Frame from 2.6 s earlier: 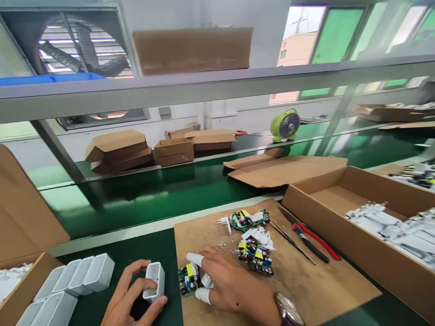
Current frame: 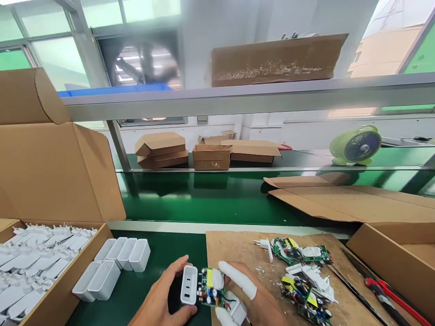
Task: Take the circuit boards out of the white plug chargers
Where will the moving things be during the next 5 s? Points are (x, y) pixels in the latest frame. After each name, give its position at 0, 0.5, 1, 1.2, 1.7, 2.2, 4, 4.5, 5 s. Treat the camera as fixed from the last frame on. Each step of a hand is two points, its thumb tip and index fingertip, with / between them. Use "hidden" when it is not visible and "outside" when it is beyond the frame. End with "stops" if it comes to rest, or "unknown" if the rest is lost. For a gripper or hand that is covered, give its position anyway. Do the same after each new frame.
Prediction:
white charger shell: (190, 284) (187, 290) (188, 292) (188, 290) (190, 295) (191, 287) (192, 285) (192, 289) (191, 294)
circuit board with white plug cap: (212, 287) (204, 292) (204, 293) (203, 291) (204, 299) (186, 281) (192, 273) (191, 276) (190, 280)
left hand: (185, 306)/(187, 258) (184, 299)/(189, 259) (184, 299)/(191, 261) (184, 299)/(190, 260) (191, 305)/(192, 264) (179, 304)/(192, 261) (189, 295)/(195, 264) unknown
right hand: (230, 300)/(221, 264) (224, 302)/(207, 277) (226, 308)/(207, 278) (225, 307)/(207, 273) (220, 319)/(200, 281) (215, 301)/(196, 278) (221, 314)/(194, 279) unknown

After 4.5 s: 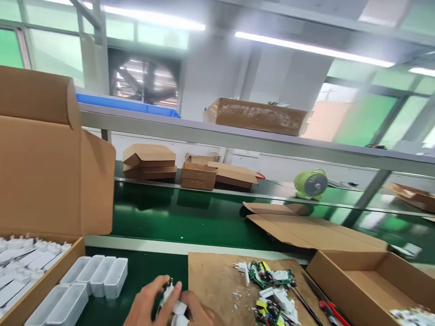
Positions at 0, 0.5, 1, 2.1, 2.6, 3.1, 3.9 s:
white charger shell: (169, 316) (168, 322) (173, 310) (166, 307) (169, 304) (181, 304) (173, 307)
circuit board with white plug cap: (170, 301) (168, 306) (172, 298) (170, 293) (173, 291) (173, 293) (174, 295)

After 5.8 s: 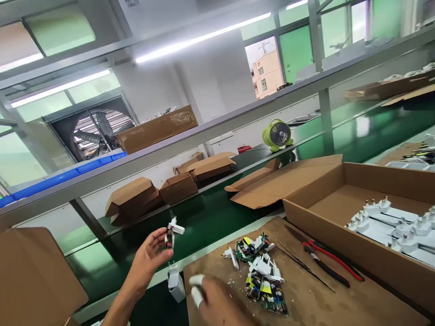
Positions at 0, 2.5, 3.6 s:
circuit board with white plug cap: (171, 235) outside outside
left hand: (174, 252)/(169, 234) outside/(155, 303) outside/(154, 303)
right hand: (196, 283)/(190, 284) outside/(163, 310) outside/(159, 311)

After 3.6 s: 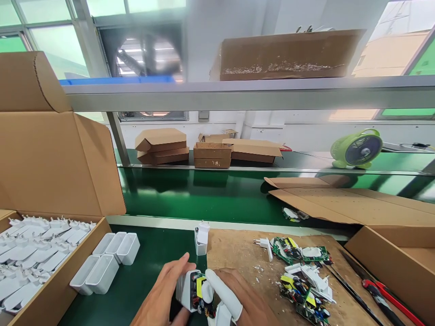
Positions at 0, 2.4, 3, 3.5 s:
white charger shell: (187, 289) (182, 281) hidden hidden
circuit board with white plug cap: (203, 292) (210, 278) (204, 278) hidden
circuit board with white plug cap: (292, 215) (292, 215) (263, 220) (266, 232)
left hand: (179, 296)/(189, 257) (182, 298)/(181, 257) (248, 245)/(257, 225) (263, 239)/(261, 212)
right hand: (224, 308)/(203, 272) (217, 300)/(216, 255) (215, 292)/(210, 280) (197, 270)/(202, 261)

